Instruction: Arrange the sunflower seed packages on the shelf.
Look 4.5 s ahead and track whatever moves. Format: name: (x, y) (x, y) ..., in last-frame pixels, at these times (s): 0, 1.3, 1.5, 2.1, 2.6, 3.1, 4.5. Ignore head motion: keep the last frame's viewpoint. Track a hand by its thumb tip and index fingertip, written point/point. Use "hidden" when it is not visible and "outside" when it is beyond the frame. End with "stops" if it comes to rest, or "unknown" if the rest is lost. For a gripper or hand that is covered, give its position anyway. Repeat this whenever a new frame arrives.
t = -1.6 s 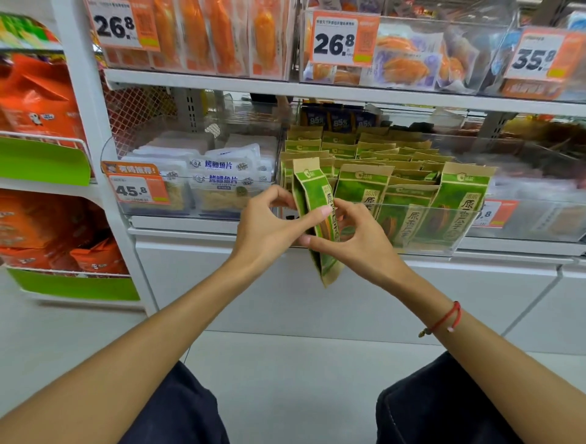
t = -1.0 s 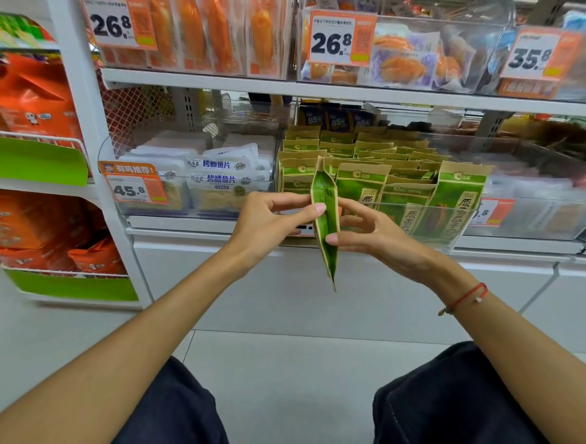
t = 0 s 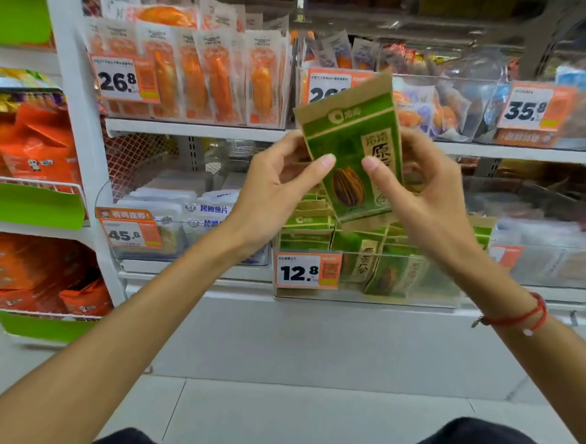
green sunflower seed packet: (353, 154) (337, 195) (335, 190) (333, 192) (337, 196) (337, 196) hidden
green sunflower seed packet: hidden hidden hidden hidden (338, 185) (340, 181) (350, 234)
left hand: (328, 160)/(338, 133) (327, 188)/(328, 182) (327, 179)/(328, 177) (321, 173)/(329, 170) (329, 179)/(329, 177) (332, 163)/(334, 164) (334, 209)/(340, 197)
right hand: (365, 157)/(366, 135) (346, 188)/(340, 184) (343, 180)/(337, 180) (341, 193)/(337, 191) (356, 200)/(364, 176) (355, 194)/(364, 178) (364, 212)/(366, 190)

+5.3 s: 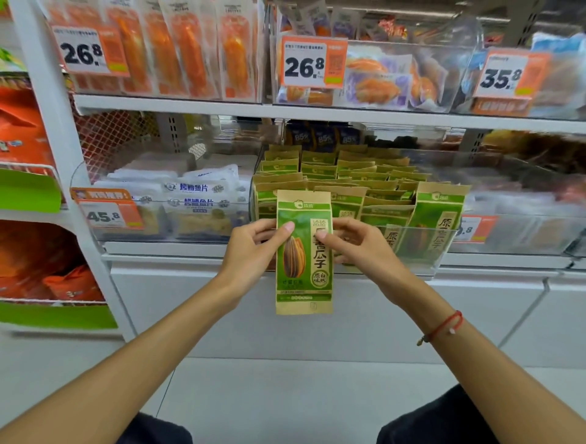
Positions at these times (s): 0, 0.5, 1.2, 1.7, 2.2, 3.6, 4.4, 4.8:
green sunflower seed packet: (304, 253) (302, 249) (310, 250) (314, 256) (317, 253) (298, 251) (309, 225) (324, 224)
left hand: (292, 224)/(295, 220) (291, 219)/(294, 215) (325, 257)/(314, 212) (306, 259)/(316, 231) (288, 238)/(304, 222) (309, 242)/(293, 210) (316, 243)/(301, 218) (325, 240)/(323, 197)
right hand: (318, 232)/(316, 222) (324, 226)/(312, 222) (308, 233)/(301, 208) (307, 241)/(319, 213) (333, 207)/(335, 208) (307, 240)/(302, 220) (307, 229)/(312, 209) (326, 207)/(337, 194)

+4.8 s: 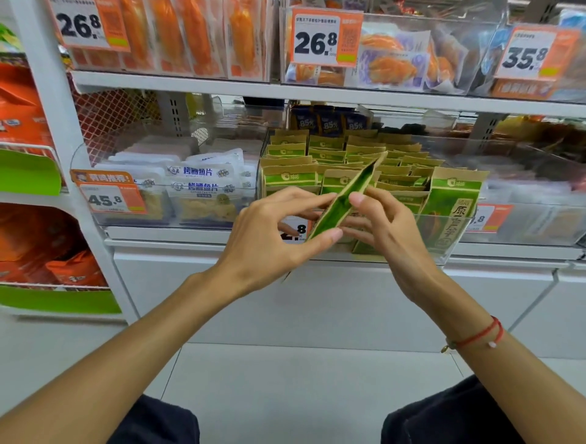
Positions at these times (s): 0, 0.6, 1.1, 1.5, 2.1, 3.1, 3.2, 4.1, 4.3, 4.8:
green sunflower seed packet: (337, 210) (359, 73) (322, 107) (329, 130) (322, 143) (325, 149) stops
green sunflower seed packet: hidden hidden hidden hidden hidden (329, 145) (329, 144) (333, 138) (329, 134) (335, 121)
left hand: (340, 225)/(337, 181) (313, 110)/(323, 74) (302, 127)/(309, 106) (321, 134)/(319, 131) (310, 144)/(316, 139) (322, 141)/(320, 144) (320, 145)/(322, 144) (320, 128)/(324, 124) (319, 120)/(323, 117) (316, 107)/(319, 97)
right hand: (340, 191)/(350, 179) (372, 91)/(409, 46) (337, 110)/(345, 89) (342, 134)/(350, 127) (333, 147)/(328, 140) (338, 161)/(357, 144) (339, 162)/(358, 145) (340, 161)/(356, 147) (342, 163)/(356, 150) (340, 151)/(345, 127)

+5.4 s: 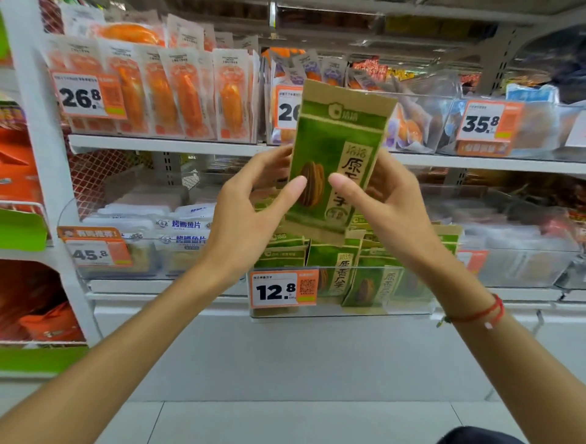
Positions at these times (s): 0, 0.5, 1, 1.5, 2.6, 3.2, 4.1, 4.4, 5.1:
green sunflower seed packet: (336, 160) (313, 287) (308, 302) (299, 276) (323, 300) (324, 284) (313, 304) (307, 294) (308, 279)
left hand: (304, 179)/(301, 146) (299, 272)/(300, 270) (293, 284)/(292, 272) (282, 261)/(280, 250) (300, 280)/(308, 269) (309, 271)/(314, 260) (313, 293)/(307, 286) (313, 287)/(298, 281) (293, 272)/(296, 259)
right hand: (330, 177)/(331, 147) (321, 272)/(317, 259) (321, 260)/(317, 270) (311, 298)/(309, 278) (345, 256)/(348, 248) (309, 300)/(336, 238) (322, 274)/(315, 266) (315, 290)/(311, 256) (345, 259)/(329, 245)

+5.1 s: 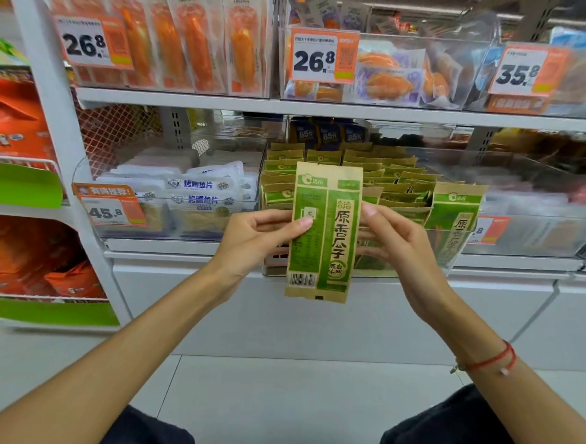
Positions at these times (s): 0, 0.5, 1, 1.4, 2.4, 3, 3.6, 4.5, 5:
green sunflower seed packet: (324, 233) (326, 254) (320, 247) (318, 236) (312, 259) (334, 232) (355, 206) (350, 124) (327, 142)
left hand: (309, 225)/(311, 214) (314, 236)/(312, 232) (309, 230)/(302, 226) (304, 220)/(297, 212) (309, 251)/(318, 229) (315, 230)/(315, 202) (320, 204)/(321, 176) (313, 170)/(319, 161) (311, 178)/(319, 163)
right hand: (364, 211)/(346, 199) (355, 220)/(343, 222) (340, 231)/(329, 234) (339, 243)/(332, 215) (324, 250)/(319, 215) (338, 232)/(354, 211) (366, 204)/(372, 183) (357, 128)/(367, 120) (336, 145)/(343, 137)

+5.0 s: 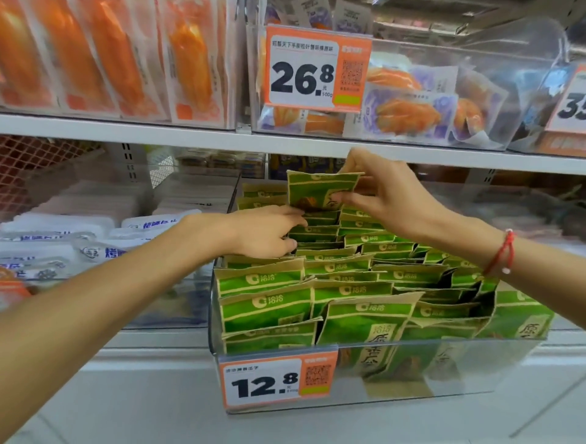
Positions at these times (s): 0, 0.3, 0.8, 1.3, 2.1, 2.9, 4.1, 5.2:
green sunflower seed packet: (320, 192) (305, 197) (313, 201) (312, 203) hidden hidden hidden hidden
green sunflower seed packet: (430, 353) (430, 353) (430, 353) (430, 353) (430, 353) (430, 353) (412, 340) outside
left hand: (298, 237)/(307, 213) (293, 232)/(305, 217) (264, 214)/(262, 188) (263, 216)/(260, 184) (309, 298)/(297, 267) (335, 294)/(326, 266) (322, 321)/(344, 275) outside/(361, 394)
right hand: (334, 196)/(344, 186) (324, 202)/(313, 185) (316, 195)/(306, 181) (311, 202)/(307, 206) (401, 269)/(380, 250) (399, 298)/(404, 279) (429, 276)/(418, 270) (412, 353)/(405, 380)

